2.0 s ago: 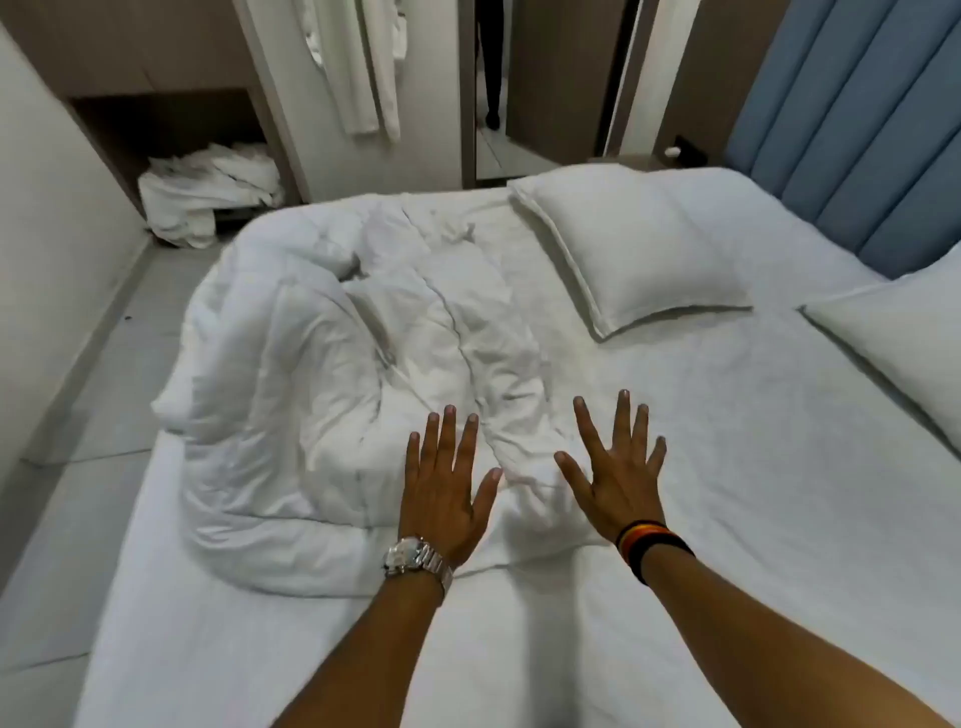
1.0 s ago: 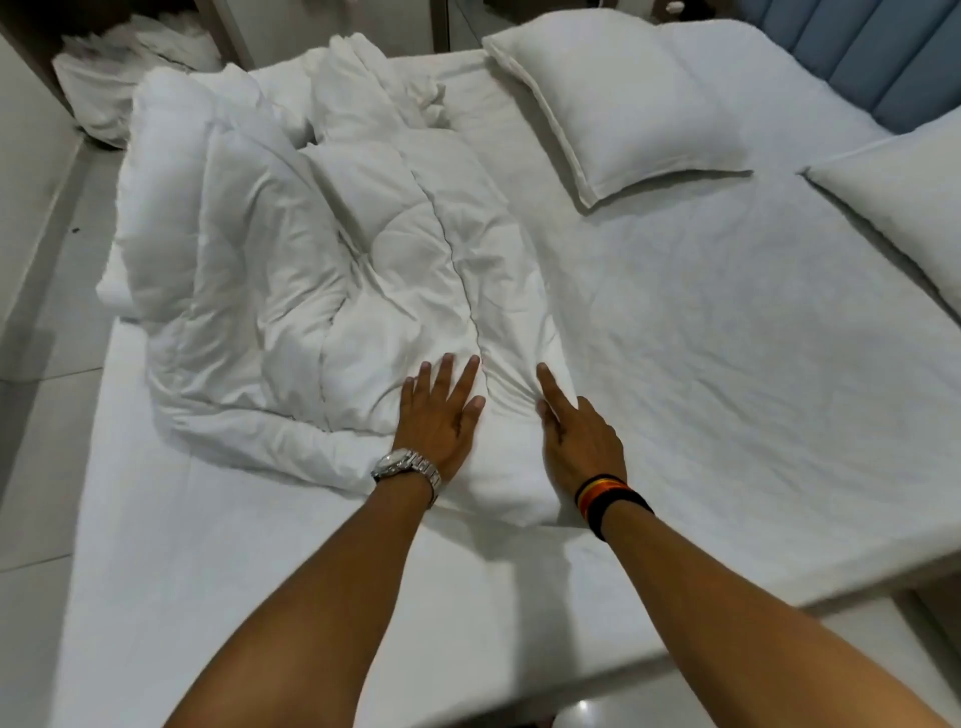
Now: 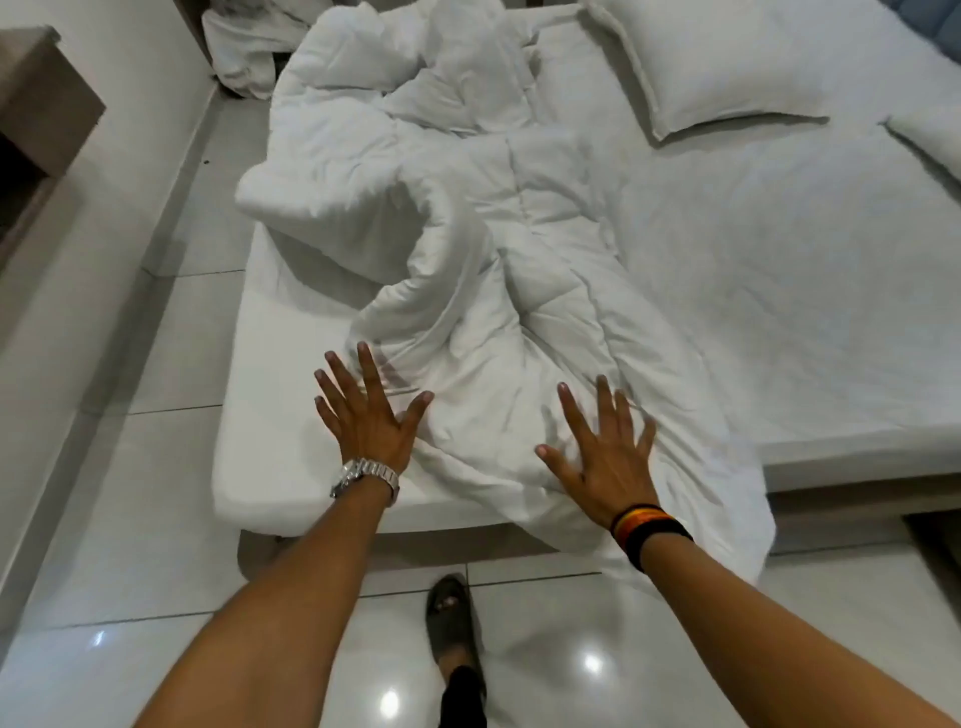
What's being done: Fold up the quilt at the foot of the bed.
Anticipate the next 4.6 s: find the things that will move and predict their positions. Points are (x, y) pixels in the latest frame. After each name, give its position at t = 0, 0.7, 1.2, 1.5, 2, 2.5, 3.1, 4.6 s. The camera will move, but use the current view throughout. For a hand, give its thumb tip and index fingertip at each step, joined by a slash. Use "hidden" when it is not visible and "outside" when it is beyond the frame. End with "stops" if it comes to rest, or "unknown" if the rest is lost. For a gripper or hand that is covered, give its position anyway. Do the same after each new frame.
white quilt: (473, 278) (422, 314) (412, 270) (411, 255) (417, 239) (420, 231) (444, 215) (358, 179)
left hand: (428, 392)/(360, 350) (263, 485)/(223, 480) (269, 440)/(218, 436) (283, 359)/(225, 378) (278, 285)/(228, 288) (472, 343)/(440, 317) (492, 345)/(481, 316) (295, 145)/(272, 151)
right hand: (543, 445)/(569, 384) (400, 468)/(425, 402) (380, 435)/(401, 382) (388, 368)/(408, 329) (401, 348)/(416, 315) (547, 321)/(581, 287) (557, 321)/(588, 288) (291, 187)/(329, 168)

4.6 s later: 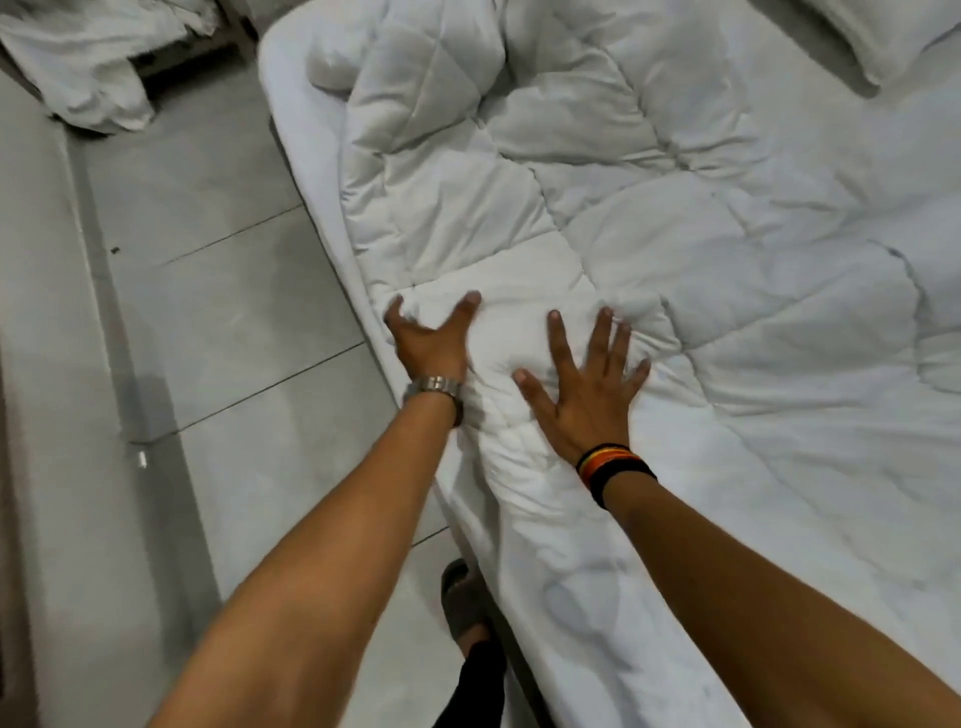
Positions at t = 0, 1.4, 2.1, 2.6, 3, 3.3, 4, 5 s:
white quilt: (646, 330) (522, 175) (462, 61) (428, 45) outside outside outside outside
left hand: (481, 293)/(406, 297) (337, 78)/(294, 44) outside outside outside outside outside outside
right hand: (520, 372)/(558, 314) (382, 167)/(420, 145) (340, 0)/outside (303, 10)/outside outside outside outside outside

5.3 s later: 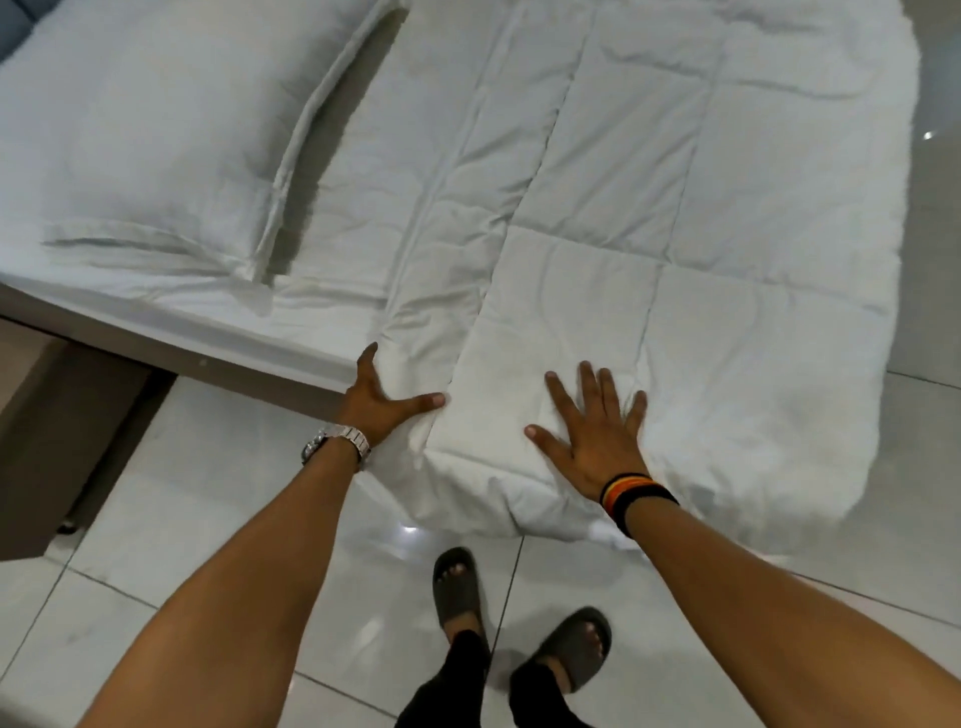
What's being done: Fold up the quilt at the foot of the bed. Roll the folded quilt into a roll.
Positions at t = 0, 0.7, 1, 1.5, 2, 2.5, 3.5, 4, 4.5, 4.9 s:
white quilt: (661, 195) (611, 197) (647, 187) (686, 198) (682, 185) (646, 186) (690, 117) (698, 80) (675, 108) (652, 201)
left hand: (444, 398)/(374, 345) (401, 404)/(340, 360) (530, 391)/(510, 337) (711, 411)/(696, 361) (489, 330)/(416, 303) (432, 335)/(374, 310) (387, 101)/(400, 135) (461, 152)/(406, 176) (523, 178)/(446, 166) (433, 303)/(354, 271)
right hand: (535, 424)/(555, 373) (467, 422)/(495, 375) (614, 433)/(650, 390) (773, 443)/(828, 424) (731, 451)/(817, 428) (722, 473)/(838, 462) outside/(960, 259) (829, 290)/(895, 337) (797, 259)/(903, 270) (798, 416)/(910, 432)

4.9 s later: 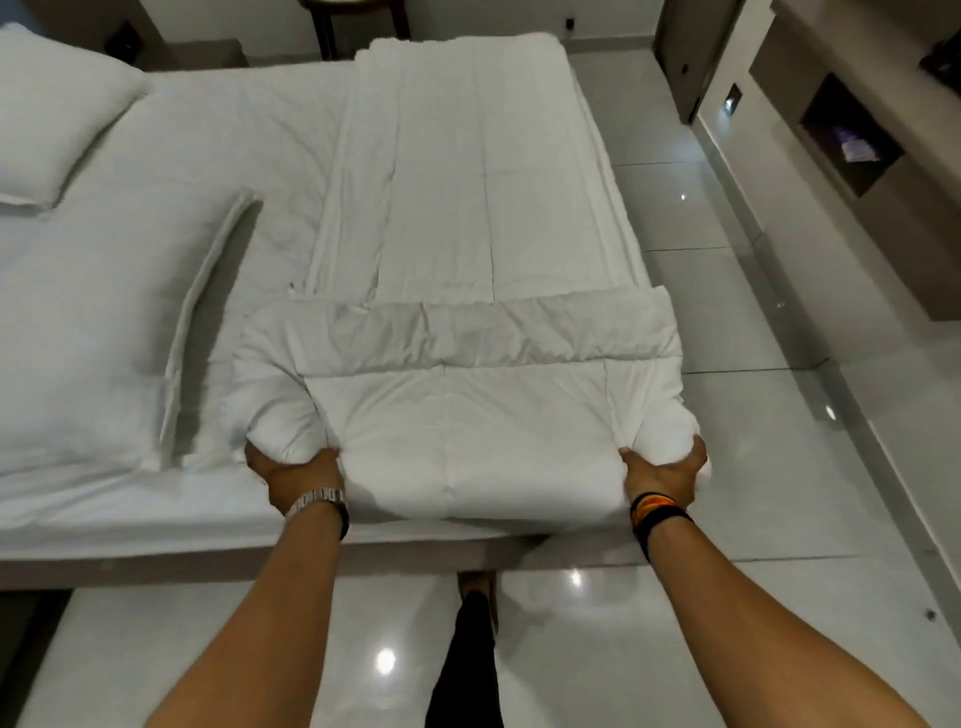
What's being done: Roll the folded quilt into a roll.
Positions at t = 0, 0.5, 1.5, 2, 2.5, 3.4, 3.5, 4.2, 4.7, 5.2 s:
white quilt: (473, 330) (469, 307) (454, 226) (476, 331) (480, 327) (460, 229) (456, 234) (468, 258) (480, 424) (468, 286)
left hand: (332, 447)/(257, 441) (306, 329)/(206, 340) (372, 272)/(307, 289) (355, 393)/(261, 403) (251, 285)/(178, 321) (379, 272)/(310, 307) (390, 262)/(315, 305) (383, 306)/(313, 319) (340, 460)/(224, 456) (437, 314)/(405, 258)
right hand: (620, 447)/(689, 435) (626, 314)/(719, 311) (541, 258)/(609, 256) (582, 378)/(665, 369) (623, 272)/(709, 256) (547, 264)/(621, 286) (543, 258)/(619, 282) (557, 288)/(628, 284) (597, 451)/(704, 443) (536, 296)/(570, 251)

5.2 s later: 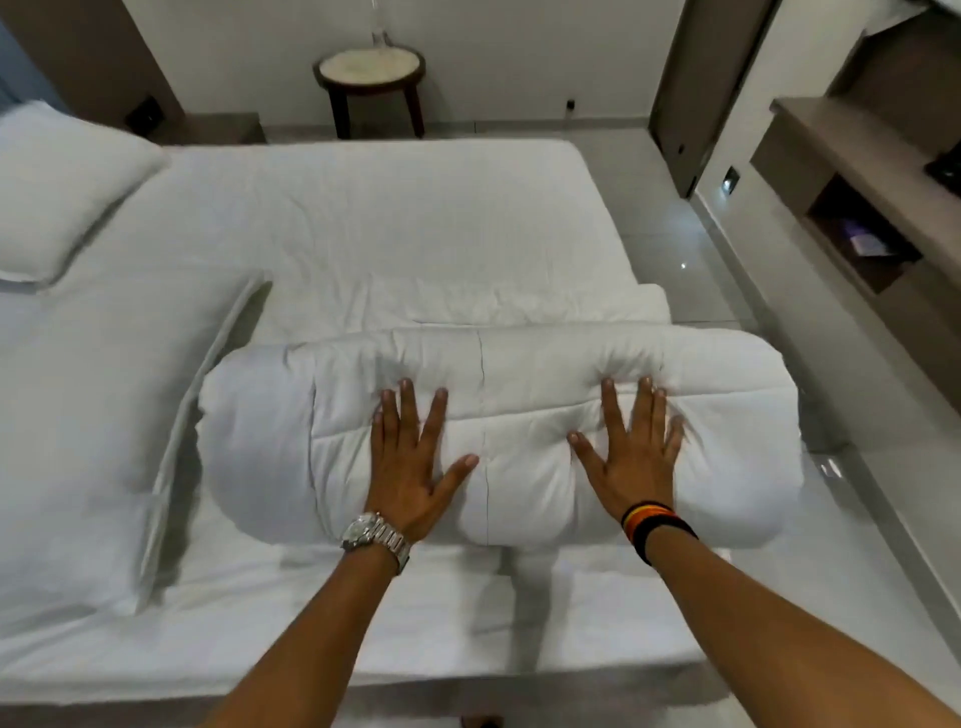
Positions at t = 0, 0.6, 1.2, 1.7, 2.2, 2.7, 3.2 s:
white quilt: (503, 420) (509, 390) (505, 398) (501, 377) (510, 438) (530, 476) (512, 432)
left hand: (471, 454)/(435, 390) (481, 369)/(464, 344) (414, 442)/(329, 478) (431, 404)/(339, 431) (403, 456)/(316, 457) (448, 493)/(413, 449) (459, 419)/(431, 380)
right hand: (576, 431)/(612, 381) (550, 377)/(575, 352) (614, 451)/(709, 471) (585, 390)/(676, 404) (634, 442)/(714, 434) (605, 490)/(654, 430) (563, 431)/(592, 392)

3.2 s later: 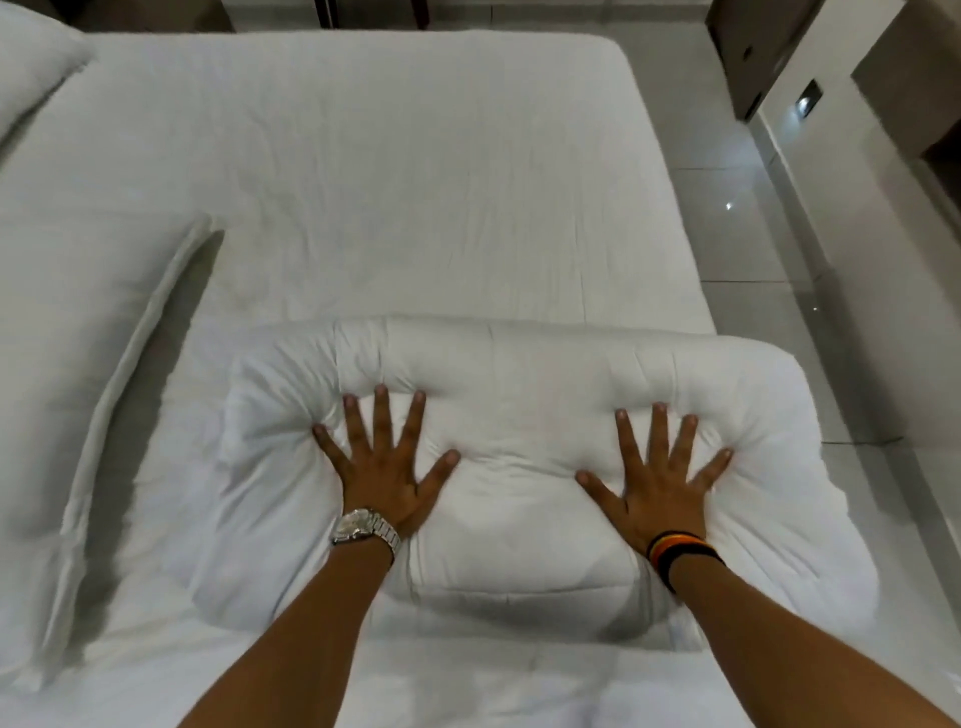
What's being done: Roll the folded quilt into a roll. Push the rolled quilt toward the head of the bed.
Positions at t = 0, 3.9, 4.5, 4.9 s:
white quilt: (518, 473) outside outside outside
left hand: (448, 453)/(413, 396) outside outside outside
right hand: (585, 475)/(627, 418) outside outside outside

